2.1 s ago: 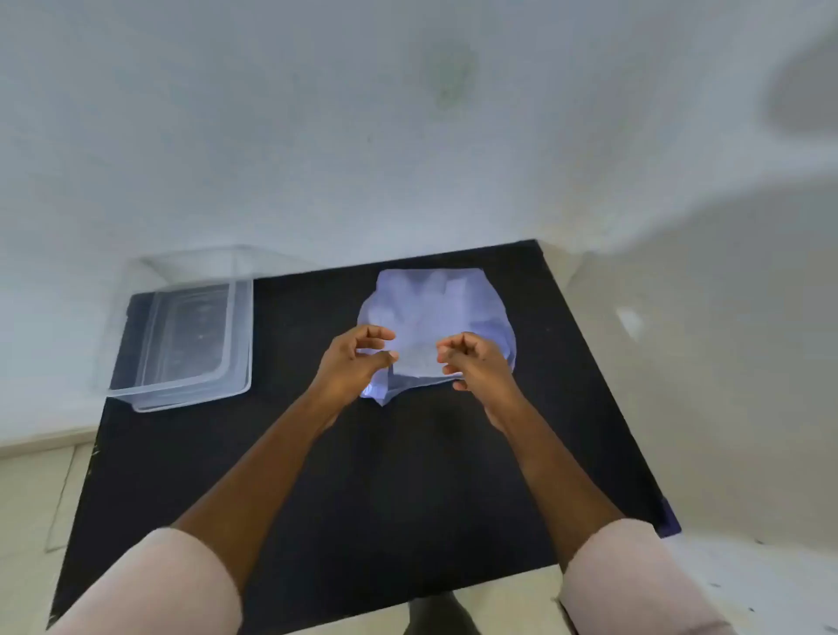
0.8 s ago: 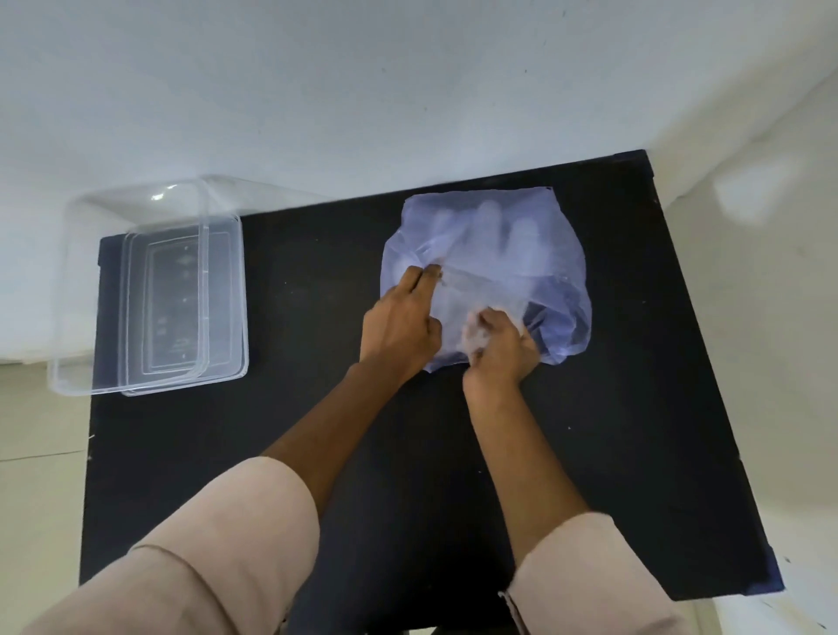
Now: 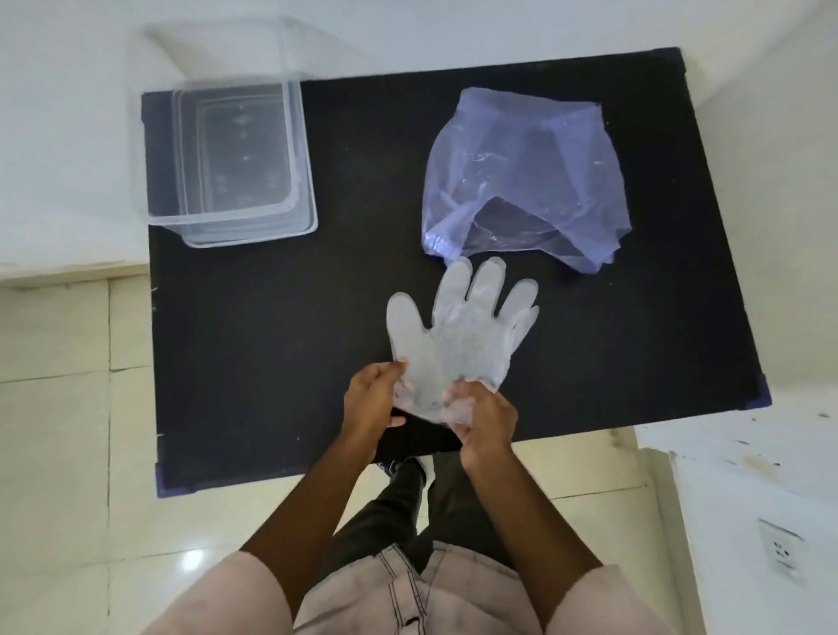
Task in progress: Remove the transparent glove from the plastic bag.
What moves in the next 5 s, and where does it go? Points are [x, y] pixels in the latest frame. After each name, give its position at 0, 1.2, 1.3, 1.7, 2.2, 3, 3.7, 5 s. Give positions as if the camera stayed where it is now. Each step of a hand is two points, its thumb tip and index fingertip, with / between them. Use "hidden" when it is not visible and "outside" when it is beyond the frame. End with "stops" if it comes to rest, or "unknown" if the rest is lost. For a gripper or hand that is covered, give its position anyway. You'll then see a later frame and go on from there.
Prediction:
transparent plastic glove: [461, 343] [463, 345] [461, 345] [461, 344] [459, 345] [457, 346] [445, 349] [445, 347]
left hand: [402, 364]/[404, 372] [377, 387]/[388, 388] [380, 387]/[387, 388] [378, 382]/[390, 382] [385, 378]/[391, 385] [384, 380]/[393, 384] [361, 374]/[371, 381] [379, 391]/[360, 358]
right hand: [457, 382]/[459, 382] [394, 393]/[401, 379] [393, 393]/[399, 377] [385, 389]/[391, 379] [383, 390]/[389, 377] [386, 381]/[390, 376] [417, 362]/[413, 373] [393, 375]/[400, 382]

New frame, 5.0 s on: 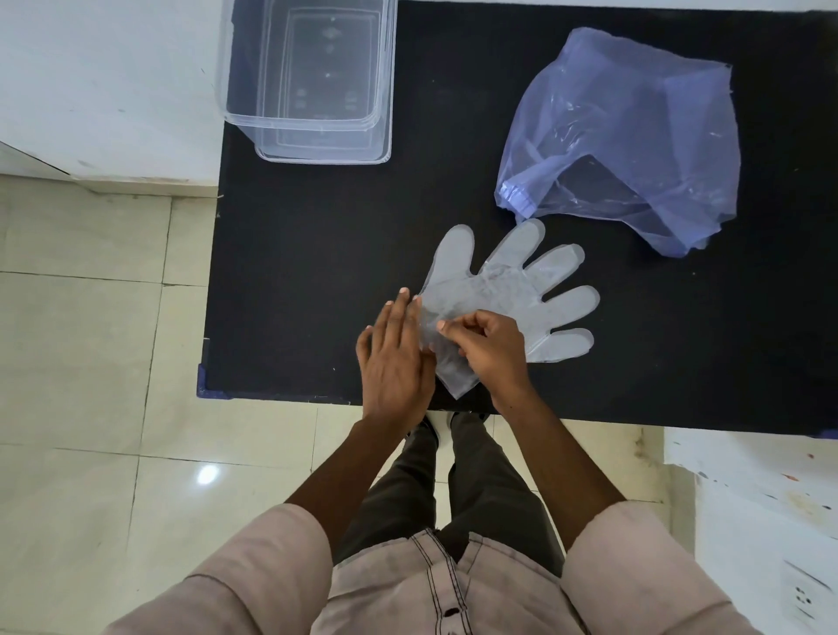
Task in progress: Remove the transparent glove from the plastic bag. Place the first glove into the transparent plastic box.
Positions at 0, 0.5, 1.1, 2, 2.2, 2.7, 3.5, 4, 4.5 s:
transparent plastic glove: [505, 300] [503, 301] [506, 300] [524, 300] [519, 299] [521, 296] [526, 295] [729, 272] [578, 219]
transparent plastic glove: [503, 302] [502, 303] [507, 301] [521, 302] [514, 302] [500, 310] stops
left hand: [423, 337]/[409, 300] [393, 322]/[397, 310] [399, 320]/[423, 307] [431, 309]/[441, 310] [411, 302]/[428, 304] [457, 338]/[458, 307] [458, 356]/[452, 313] [478, 355]/[476, 309] [474, 352]/[474, 315]
right hand: [440, 324]/[447, 333] [434, 329]/[434, 330] [420, 312]/[432, 307] [470, 308]/[463, 312] [480, 305]/[475, 308] [486, 309]/[477, 316] [531, 304]/[529, 321] [818, 207]/[798, 232] [556, 248]/[562, 276]

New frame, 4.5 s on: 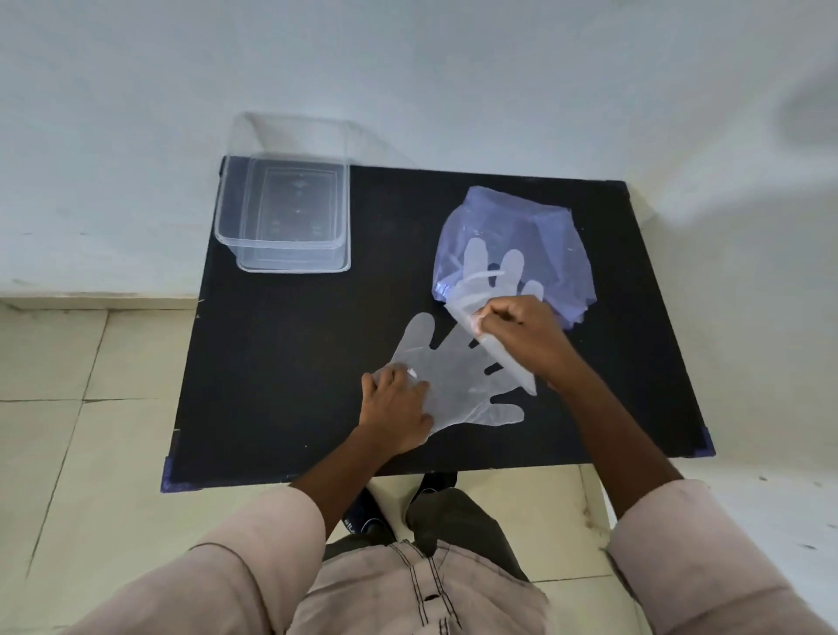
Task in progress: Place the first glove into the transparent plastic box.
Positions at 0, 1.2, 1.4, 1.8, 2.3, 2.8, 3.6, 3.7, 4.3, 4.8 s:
transparent plastic glove: [492, 299] [393, 258] [375, 223] [325, 144] [286, 88] outside [296, 178] [296, 183] [295, 196] [293, 203]
left hand: [431, 412]/[427, 382] [381, 221]/[370, 227] [336, 183]/[330, 185] [277, 115]/[270, 84] [222, 42]/[228, 43] outside [270, 207]/[272, 202] [273, 221]/[275, 211] [251, 233]/[267, 223] [269, 192]/[286, 184]
right hand: [482, 318]/[488, 336] [430, 231]/[433, 230] [407, 190]/[411, 187] [347, 107]/[361, 108] [295, 37]/[304, 30] outside [300, 208]/[302, 203] [300, 216]/[302, 208] [300, 228]/[289, 226] [283, 231]/[271, 234]

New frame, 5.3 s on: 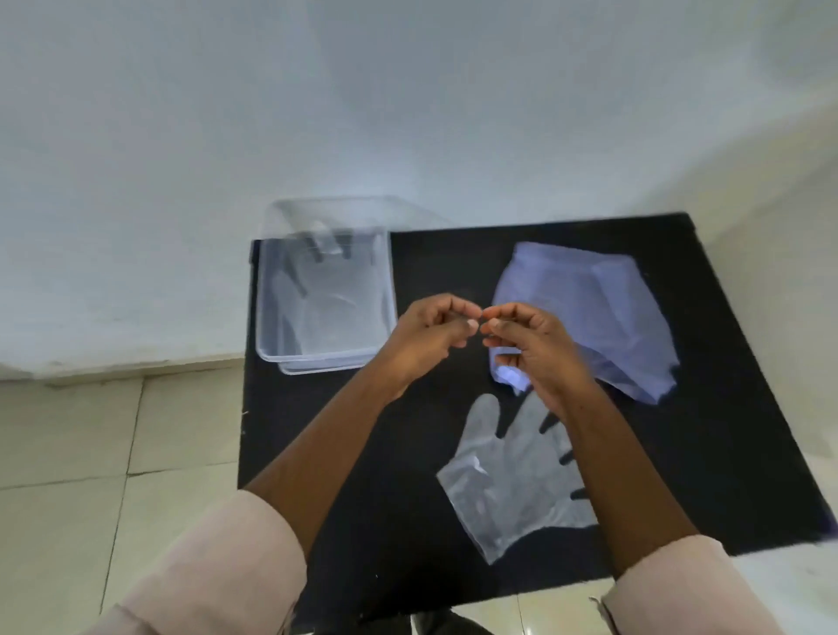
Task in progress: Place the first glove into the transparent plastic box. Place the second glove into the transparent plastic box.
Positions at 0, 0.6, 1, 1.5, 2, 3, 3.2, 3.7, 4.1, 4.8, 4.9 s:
transparent plastic glove: [516, 477] [516, 477] [518, 474] [520, 474] [525, 478] [553, 445] [572, 452] [592, 449] [536, 388] [386, 241] [375, 227]
left hand: [478, 330]/[485, 323] [457, 455]/[446, 451] [450, 476]/[444, 483] [447, 471]/[443, 478] [463, 487]/[455, 496] [509, 431]/[513, 354] [542, 425]/[571, 338] [592, 415]/[614, 397] [514, 352]/[519, 340] [339, 188]/[344, 190] [329, 182]/[335, 182]
right hand: [496, 331]/[487, 325] [539, 511]/[534, 512] [520, 541]/[517, 544] [506, 551]/[517, 569] [512, 556]/[520, 570] [573, 464]/[589, 468] [596, 449]/[602, 444] [632, 451]/[641, 455] [579, 369]/[588, 370] [397, 195]/[406, 182] [385, 181]/[398, 170]

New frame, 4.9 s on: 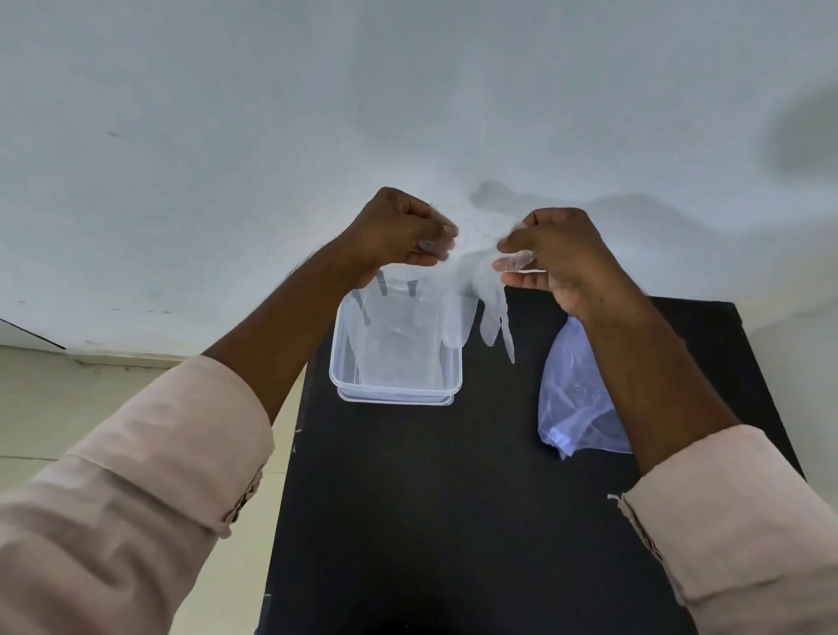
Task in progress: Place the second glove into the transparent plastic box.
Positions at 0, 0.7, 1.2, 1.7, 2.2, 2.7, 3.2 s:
transparent plastic glove: [469, 280] [458, 235] [428, 145] [403, 255] [407, 300] [407, 312] [404, 318]
left hand: [447, 238]/[449, 238] [427, 195]/[432, 198] [390, 92]/[396, 100] [384, 287]/[388, 291] [392, 349]/[387, 345] [391, 373]/[384, 357] [377, 371]/[366, 331]
right hand: [501, 247]/[517, 241] [492, 205]/[509, 205] [457, 107]/[471, 120] [419, 297]/[423, 295] [407, 344]/[403, 338] [410, 370]/[408, 360] [411, 366]/[412, 364]

